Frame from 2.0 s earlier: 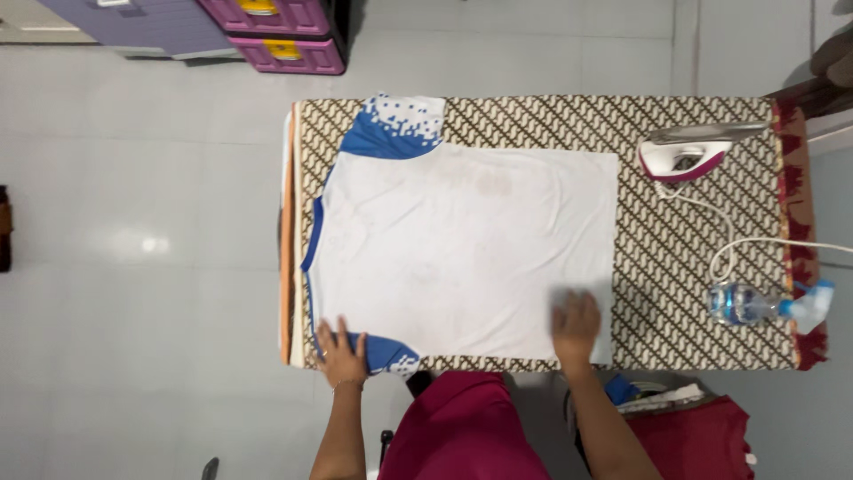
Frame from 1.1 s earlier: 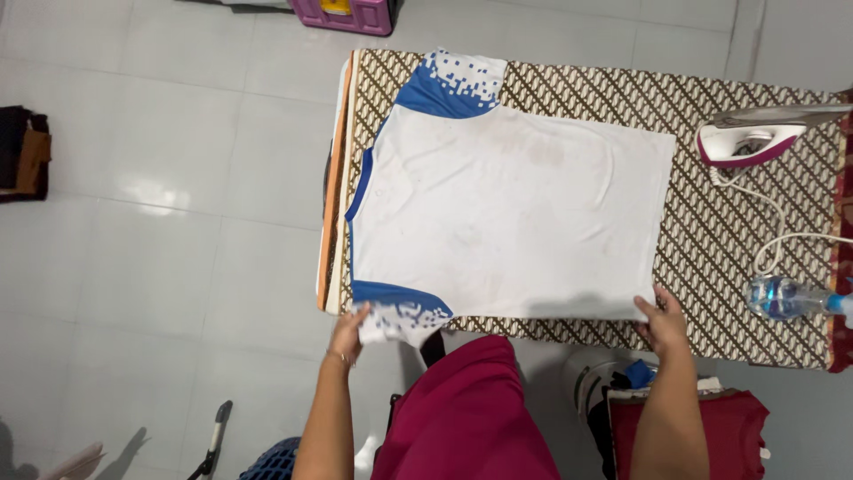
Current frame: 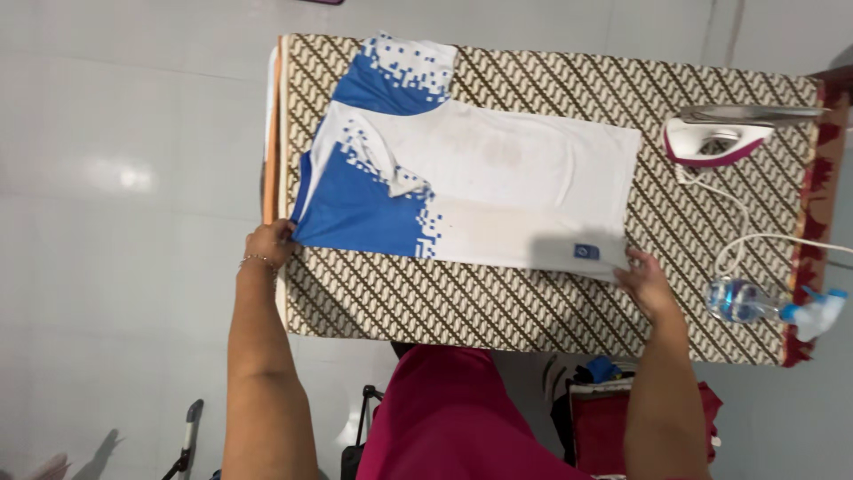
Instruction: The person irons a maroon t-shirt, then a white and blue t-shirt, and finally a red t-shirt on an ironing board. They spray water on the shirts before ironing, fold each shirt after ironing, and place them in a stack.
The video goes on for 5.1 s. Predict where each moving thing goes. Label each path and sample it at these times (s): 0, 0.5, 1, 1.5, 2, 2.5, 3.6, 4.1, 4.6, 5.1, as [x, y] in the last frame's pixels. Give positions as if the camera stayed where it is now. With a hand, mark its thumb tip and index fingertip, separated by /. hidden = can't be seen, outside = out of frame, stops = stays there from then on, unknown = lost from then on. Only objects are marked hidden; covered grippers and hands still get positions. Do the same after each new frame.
white and magenta iron: [724, 137] [724, 137] [724, 137] [724, 137] [723, 124] [487, 238] [465, 188] [380, 185] [405, 202] [655, 130]
left hand: [296, 249]/[292, 232] [295, 237]/[297, 224] [422, 257]/[421, 228] [366, 234]/[346, 211] [439, 259]/[404, 234] [404, 249]/[363, 231] [360, 251]/[319, 230] [356, 249]/[322, 224] [359, 246]/[323, 221] [360, 191]/[345, 192]
right hand: [611, 269]/[622, 247] [609, 287]/[630, 256] [555, 251]/[565, 234] [653, 216]/[675, 202] [706, 136]/[734, 120] [471, 239]/[490, 227] [444, 189]/[467, 189] [368, 181]/[389, 177] [391, 199]/[413, 192] [647, 133]/[667, 140]

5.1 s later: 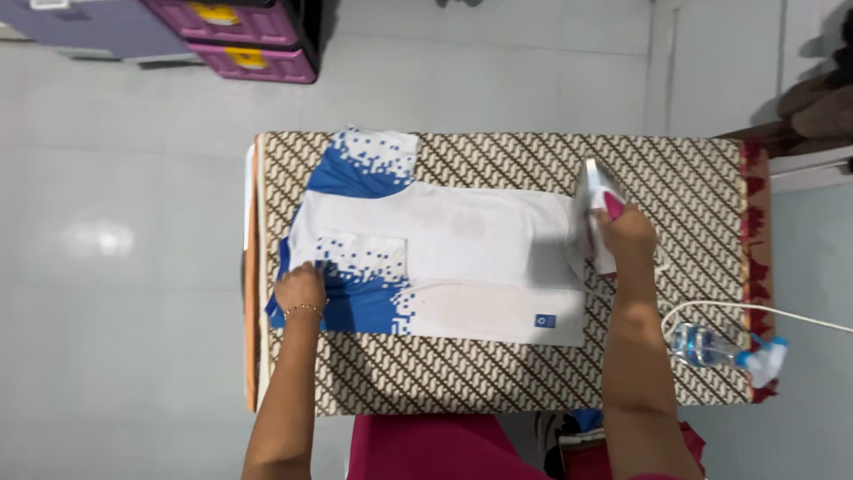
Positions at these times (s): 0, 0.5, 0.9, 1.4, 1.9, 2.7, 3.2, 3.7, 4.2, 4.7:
white and blue t-shirt: [429, 260] [429, 260] [429, 260] [428, 270] [426, 272] [410, 266] [429, 281] [436, 276] [431, 281] [437, 283]
white and magenta iron: [602, 211] [655, 217] [635, 208] stops
left hand: [324, 272]/[310, 272] [330, 252]/[333, 229] [329, 233]/[337, 228] [307, 236]/[319, 223] [294, 317]/[301, 303] [321, 172]/[297, 174] [307, 238]/[300, 241] [320, 261]/[310, 266] [305, 277]/[301, 284] [295, 232]/[296, 208]
right hand: [596, 213]/[615, 219] [645, 226]/[660, 224] [553, 245]/[571, 240] [381, 250]/[384, 245] [386, 328]/[381, 318] [537, 224]/[537, 202] [563, 256]/[560, 248] [511, 271]/[514, 265] [386, 268]/[394, 255] [507, 295]/[521, 273]

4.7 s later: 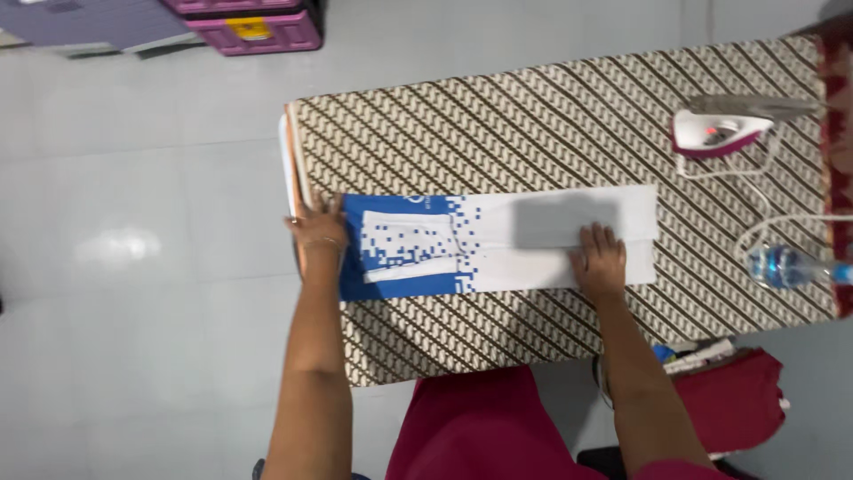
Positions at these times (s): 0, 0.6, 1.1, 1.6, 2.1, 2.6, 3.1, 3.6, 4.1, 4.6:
white and blue t-shirt: [496, 243] [496, 243] [496, 243] [496, 243] [496, 243] [496, 243] [506, 249] [461, 240] [402, 251] [399, 252]
white and magenta iron: [728, 127] [728, 127] [653, 148] [569, 231] [657, 216] [676, 145] [659, 153] stops
left hand: [343, 218]/[339, 194] [495, 276]/[494, 245] [525, 273]/[499, 239] [518, 281]/[475, 243] [519, 277]/[477, 241] [521, 276]/[479, 239] [532, 264]/[502, 230] [474, 243]/[473, 235] [342, 246]/[342, 255] [328, 237]/[321, 233]
right hand: [572, 255]/[585, 230] [661, 197]/[678, 191] [624, 157]/[630, 156] [548, 249]/[564, 235] [643, 213]/[653, 213] [678, 147]/[676, 151] [628, 236]/[653, 241] [546, 230]/[547, 203] [419, 250]/[420, 234] [459, 245]/[475, 232]

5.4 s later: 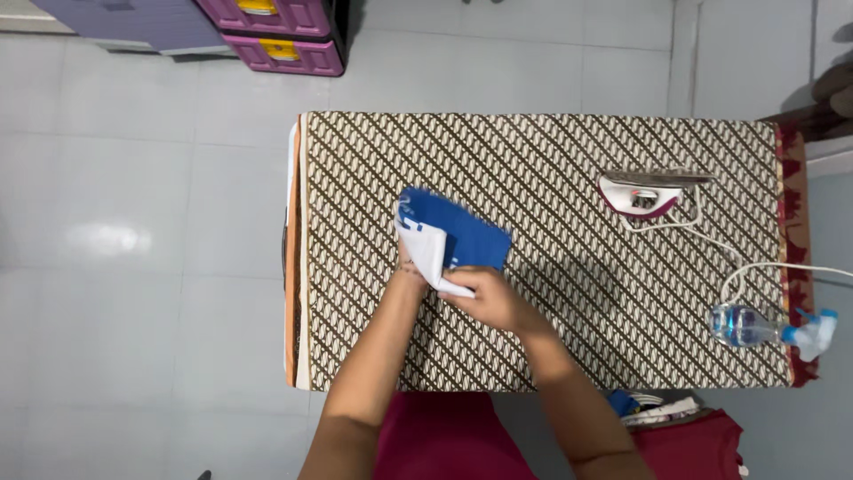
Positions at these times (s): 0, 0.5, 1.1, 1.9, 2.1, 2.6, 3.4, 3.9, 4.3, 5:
white and blue t-shirt: [450, 240] [480, 230] [473, 236] [473, 236] [473, 236] [473, 236] [473, 236] [467, 241] [459, 251] [589, 470]
white and magenta iron: [645, 195] [645, 195] [645, 195] [506, 227] [473, 238] [476, 183] [598, 207] [596, 214] stops
left hand: [408, 210]/[438, 205] [420, 269]/[418, 283] [410, 303]/[407, 310] [470, 313]/[467, 284] [470, 320]/[467, 285] [468, 327]/[464, 286] [466, 320]/[460, 287] [418, 284]/[398, 287] [419, 293]/[407, 297] [540, 453]/[555, 425]
right hand: [445, 297]/[436, 282] [483, 313]/[479, 304] [513, 298]/[524, 293] [489, 223]/[498, 226] [454, 235]/[478, 230] [461, 181]/[485, 183] [608, 201]/[609, 205] [524, 279]/[522, 285] [483, 280]/[494, 284] outside/[583, 471]

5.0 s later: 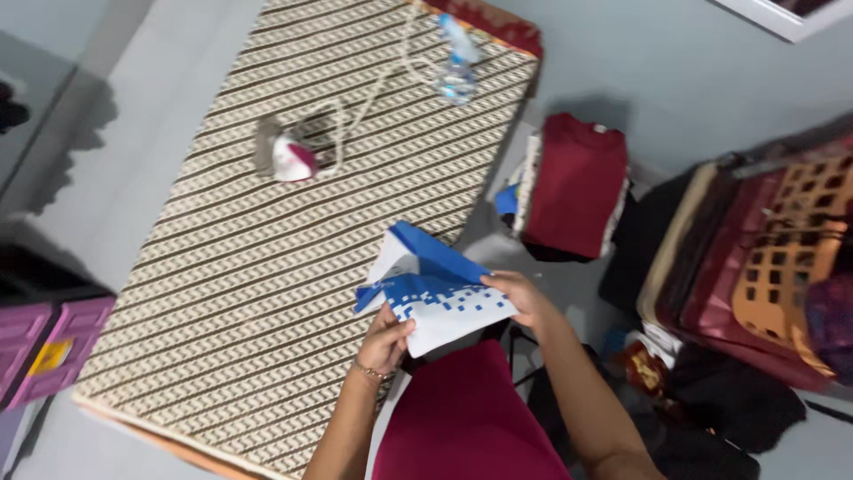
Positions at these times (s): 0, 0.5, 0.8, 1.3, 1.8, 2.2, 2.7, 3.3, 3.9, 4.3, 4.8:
white and blue t-shirt: [433, 291] [669, 145] [717, 84] [651, 139] [632, 147] [636, 152] [623, 152] stops
left hand: [414, 321]/[412, 293] [630, 139]/[625, 115] [675, 106]/[663, 61] [606, 193]/[587, 180] [587, 209]/[575, 197] [584, 212]/[575, 201] [547, 266]/[543, 246] [529, 266]/[527, 234] [616, 436]/[592, 381] outside outside
right hand: [485, 277]/[477, 280] [720, 133]/[707, 134] [771, 104]/[764, 91] [681, 183]/[687, 174] [669, 197]/[675, 183] [670, 200]/[688, 183] [612, 245]/[630, 232] [602, 270]/[618, 254] [680, 416]/[702, 392] outside outside

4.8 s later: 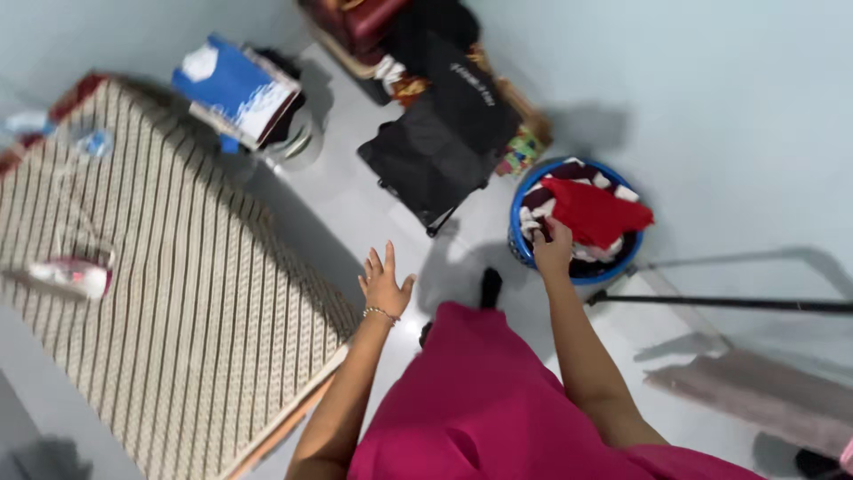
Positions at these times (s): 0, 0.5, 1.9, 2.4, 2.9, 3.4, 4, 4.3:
red t-shirt: [597, 212] [586, 263] [651, 260] [430, 367] [244, 423] [60, 473] outside [12, 284]
left hand: [414, 278]/[388, 242] [494, 324]/[484, 297] [570, 245]/[562, 213] [353, 275]/[362, 253] [220, 368]/[219, 364] [122, 346]/[126, 343] [16, 300]/[21, 305] [115, 335]/[117, 342]
right hand: [536, 229]/[548, 214] [574, 292]/[581, 283] [636, 239]/[632, 237] [454, 271]/[435, 247] [288, 283]/[288, 278] [135, 285]/[115, 286] [54, 156]/[52, 166] outside

